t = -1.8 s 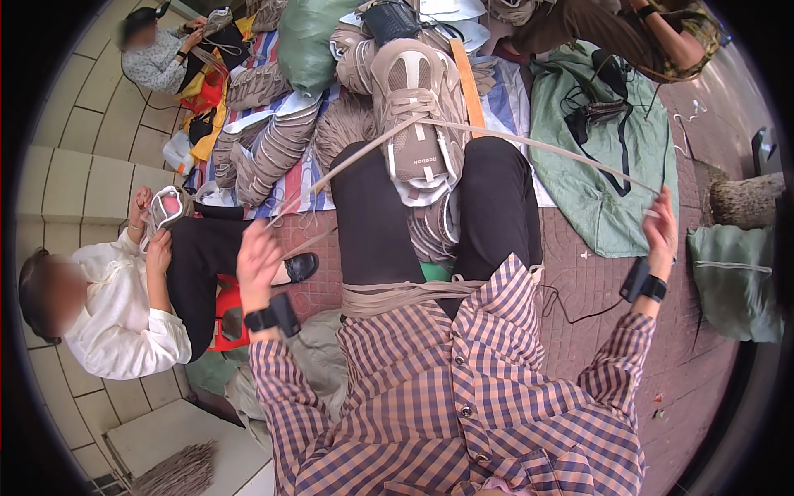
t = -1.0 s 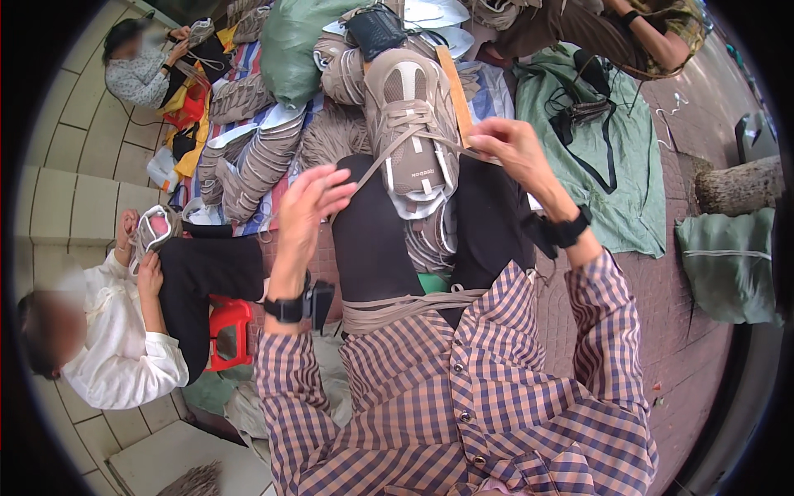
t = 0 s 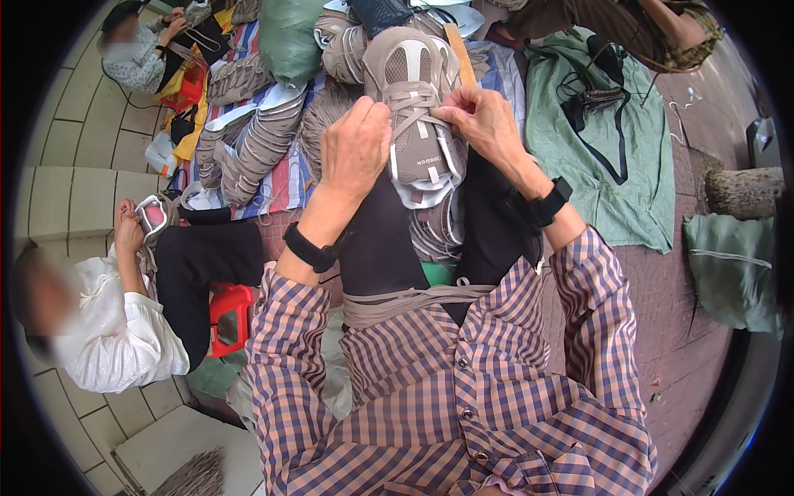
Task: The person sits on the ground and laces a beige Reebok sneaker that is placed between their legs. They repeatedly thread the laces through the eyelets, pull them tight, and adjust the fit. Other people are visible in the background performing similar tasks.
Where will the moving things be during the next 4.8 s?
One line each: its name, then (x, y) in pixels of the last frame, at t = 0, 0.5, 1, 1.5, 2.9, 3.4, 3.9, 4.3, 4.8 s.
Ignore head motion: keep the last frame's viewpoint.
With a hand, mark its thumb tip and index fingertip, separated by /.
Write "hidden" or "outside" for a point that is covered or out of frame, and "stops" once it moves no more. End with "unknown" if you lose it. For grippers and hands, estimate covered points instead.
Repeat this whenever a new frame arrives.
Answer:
beige shoelace: (414, 109) (409, 107) (408, 98) (416, 96) (430, 165) (442, 159) (418, 123) (420, 129) (423, 130)
left hand: (390, 123)/(385, 115) (378, 136)/(373, 115) (388, 129)/(395, 120) (401, 145)/(409, 129) (379, 361)/(395, 361) (447, 209)/(455, 198) (289, 281)/(296, 280) (372, 142)/(378, 124) (377, 112)/(381, 95)
right hand: (438, 108)/(448, 107) (454, 134)/(446, 113) (437, 136)/(433, 127) (441, 114)/(444, 109) (497, 315)/(479, 309) (487, 359)/(470, 349) (630, 231)/(625, 218) (481, 136)/(474, 134) (473, 154)/(466, 152)

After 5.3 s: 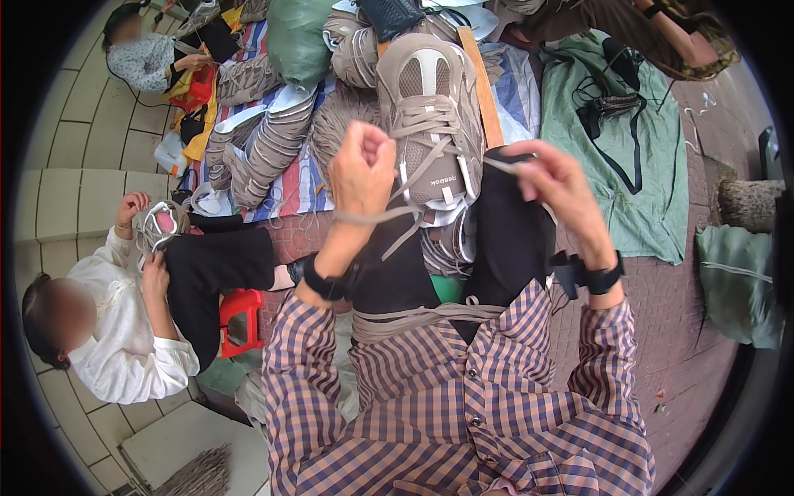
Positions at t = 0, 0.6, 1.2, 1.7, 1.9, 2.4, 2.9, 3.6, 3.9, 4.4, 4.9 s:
beige shoelace: (427, 151) (435, 147) (441, 126) (437, 136) (432, 136) (432, 132) (428, 131) (422, 122) (428, 126) (428, 125) (450, 129)
left hand: (390, 143)/(380, 140) (292, 274)/(311, 279) (197, 313)/(195, 300) (372, 152)/(376, 147) (385, 146)/(386, 145) (400, 136)/(396, 120) (398, 159)/(391, 135) (394, 131)/(393, 130) (398, 137)/(393, 128) (392, 132)/(399, 122) (401, 140)/(404, 131)
right hand: (525, 166)/(513, 158) (604, 227)/(590, 231) (692, 242)/(691, 230) (483, 138)/(481, 137) (477, 139)/(476, 136) (463, 141)/(466, 124) (472, 162)/(470, 132) (460, 148)/(456, 138) (427, 193)/(420, 174) (448, 166)/(437, 144) (532, 135)/(529, 128)

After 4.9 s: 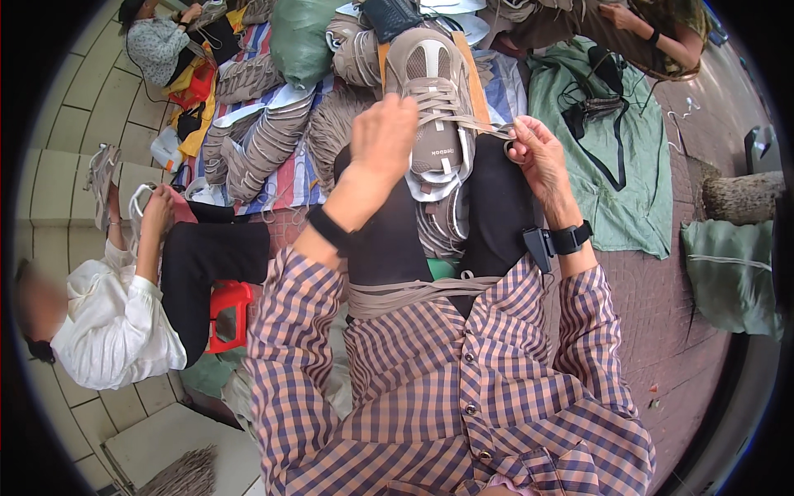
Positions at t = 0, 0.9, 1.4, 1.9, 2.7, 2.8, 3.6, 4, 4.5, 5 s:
beige Reebok sneaker upper: (431, 112) (427, 106) (426, 103) (427, 104) (425, 104) (423, 103) (426, 102) (429, 104) (417, 91) (392, 100)
beige shoelace: (444, 115) (436, 103) (433, 99) (436, 99) (427, 97) (427, 96) (429, 103) (420, 90) (412, 88) (396, 102)
left hand: (399, 123)/(403, 116) (399, 115)/(397, 112) (387, 124)/(384, 125) (397, 116)/(390, 114) (403, 117)/(398, 119) (410, 113)/(402, 117) (399, 140)/(387, 133) (375, 130)/(379, 119) (391, 141)/(388, 127) (398, 133)/(400, 129)
right hand: (519, 122)/(516, 118) (422, 136)/(416, 127) (417, 131)/(408, 124) (413, 130)/(409, 122) (410, 136)/(413, 121) (410, 137)/(413, 122) (418, 151)/(413, 136) (423, 112)/(415, 109) (432, 116)/(425, 111) (423, 148)/(436, 126)

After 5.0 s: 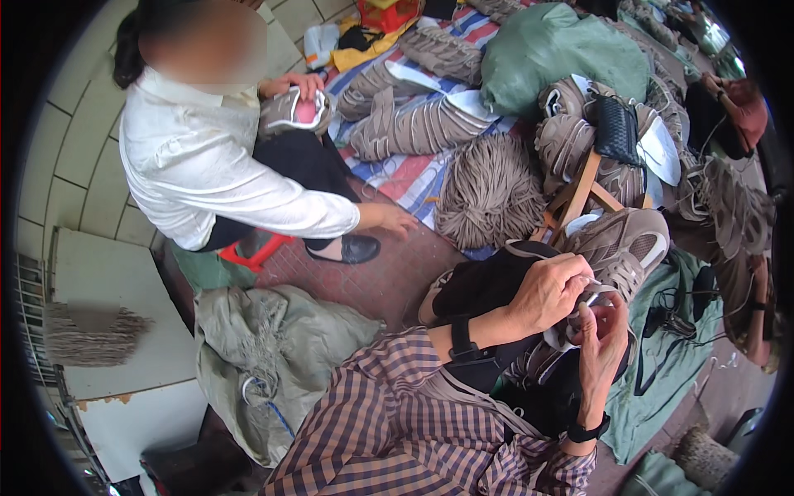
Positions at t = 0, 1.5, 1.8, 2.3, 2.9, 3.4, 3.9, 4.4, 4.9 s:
beige Reebok sneaker upper: (613, 264) (616, 274) (616, 276) (609, 268) (607, 275) (614, 274) (612, 274) (614, 284) (614, 284)
beige shoelace: (617, 273) (624, 287) (637, 290) (617, 284) (618, 294) (618, 294) (618, 294) (618, 294) (610, 289)
left hand: (584, 280)/(588, 277) (559, 285)/(573, 271) (565, 279)/(568, 276) (580, 249)/(581, 223) (572, 285)/(581, 268) (583, 279)/(594, 256) (478, 196)/(480, 193) (353, 136)/(366, 136) (458, 357)/(451, 372)
right hand: (587, 306)/(604, 293) (571, 317)/(595, 296) (584, 339)/(588, 320) (564, 297)/(586, 287) (567, 315)/(577, 314) (569, 315)/(583, 304) (582, 318)/(594, 304) (552, 340)/(548, 331) (503, 366)/(501, 342)

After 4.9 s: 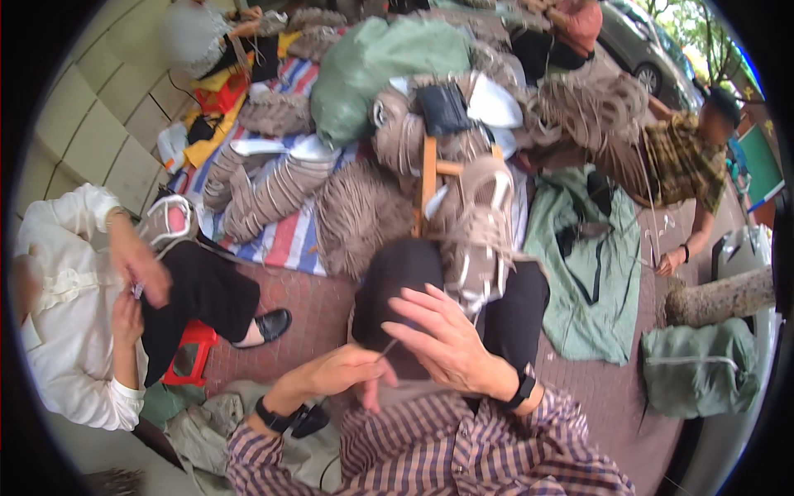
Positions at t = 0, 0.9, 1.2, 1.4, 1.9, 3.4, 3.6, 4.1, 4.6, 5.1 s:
beige Reebok sneaker upper: (478, 233) (478, 233) (491, 224) (487, 227) (496, 228) (484, 227) (484, 227) (484, 227) (484, 227) (476, 223)
beige shoelace: (479, 236) (496, 238) (501, 239) (500, 238) (509, 243) (496, 246) (502, 247) (506, 300) (493, 243) (472, 228)
small blue lighter: hidden hidden hidden hidden hidden (465, 354) (341, 273) (309, 255) (350, 213) hidden
left hand: (379, 363)/(386, 380) (462, 253)/(458, 225) (466, 300)/(473, 292) (467, 233)/(457, 193) (485, 248)/(480, 226) (477, 329)/(484, 322) (343, 256)/(347, 258) (314, 257)/(302, 254) (422, 280)/(415, 243) (446, 265)/(450, 231)
right hand: (419, 349)/(399, 329) (514, 294)/(501, 266) (504, 283)/(491, 255) (507, 293)/(495, 263) (514, 297)/(506, 271) (496, 312)/(489, 295) (522, 324)/(511, 312) (547, 321)/(543, 321) (518, 293)/(522, 281) (485, 260)/(501, 246)

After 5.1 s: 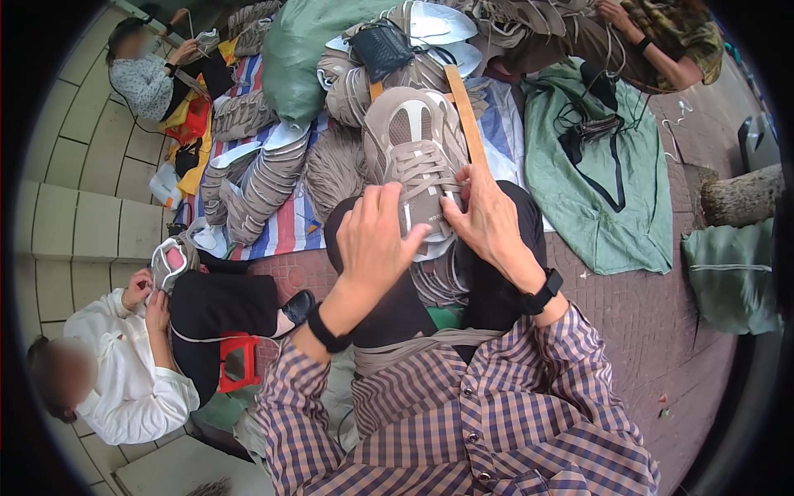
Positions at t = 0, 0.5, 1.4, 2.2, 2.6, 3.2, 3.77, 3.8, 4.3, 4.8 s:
beige Reebok sneaker upper: (416, 167) (423, 161) (427, 166) (426, 162) (433, 160) stops
beige shoelace: (423, 171) (424, 158) (393, 176) (433, 160) (437, 159) (439, 157) (430, 156) stops
left hand: (405, 220)/(393, 185) (393, 175)/(394, 163) (139, 232)/(140, 222) (387, 199)/(389, 200) (400, 181)/(401, 178) (411, 197)/(406, 172) (394, 185)/(387, 161) (392, 184)/(386, 160) (392, 180)/(390, 173) (398, 170)/(390, 171)
right hand: (448, 201)/(464, 179) (451, 186)/(462, 171) (449, 205)/(447, 192) (442, 195)/(429, 178) (439, 198)/(428, 181) (436, 223)/(428, 193) (413, 201)/(414, 176) (413, 200)/(413, 177) (408, 186)/(411, 181) (417, 186)/(408, 176)

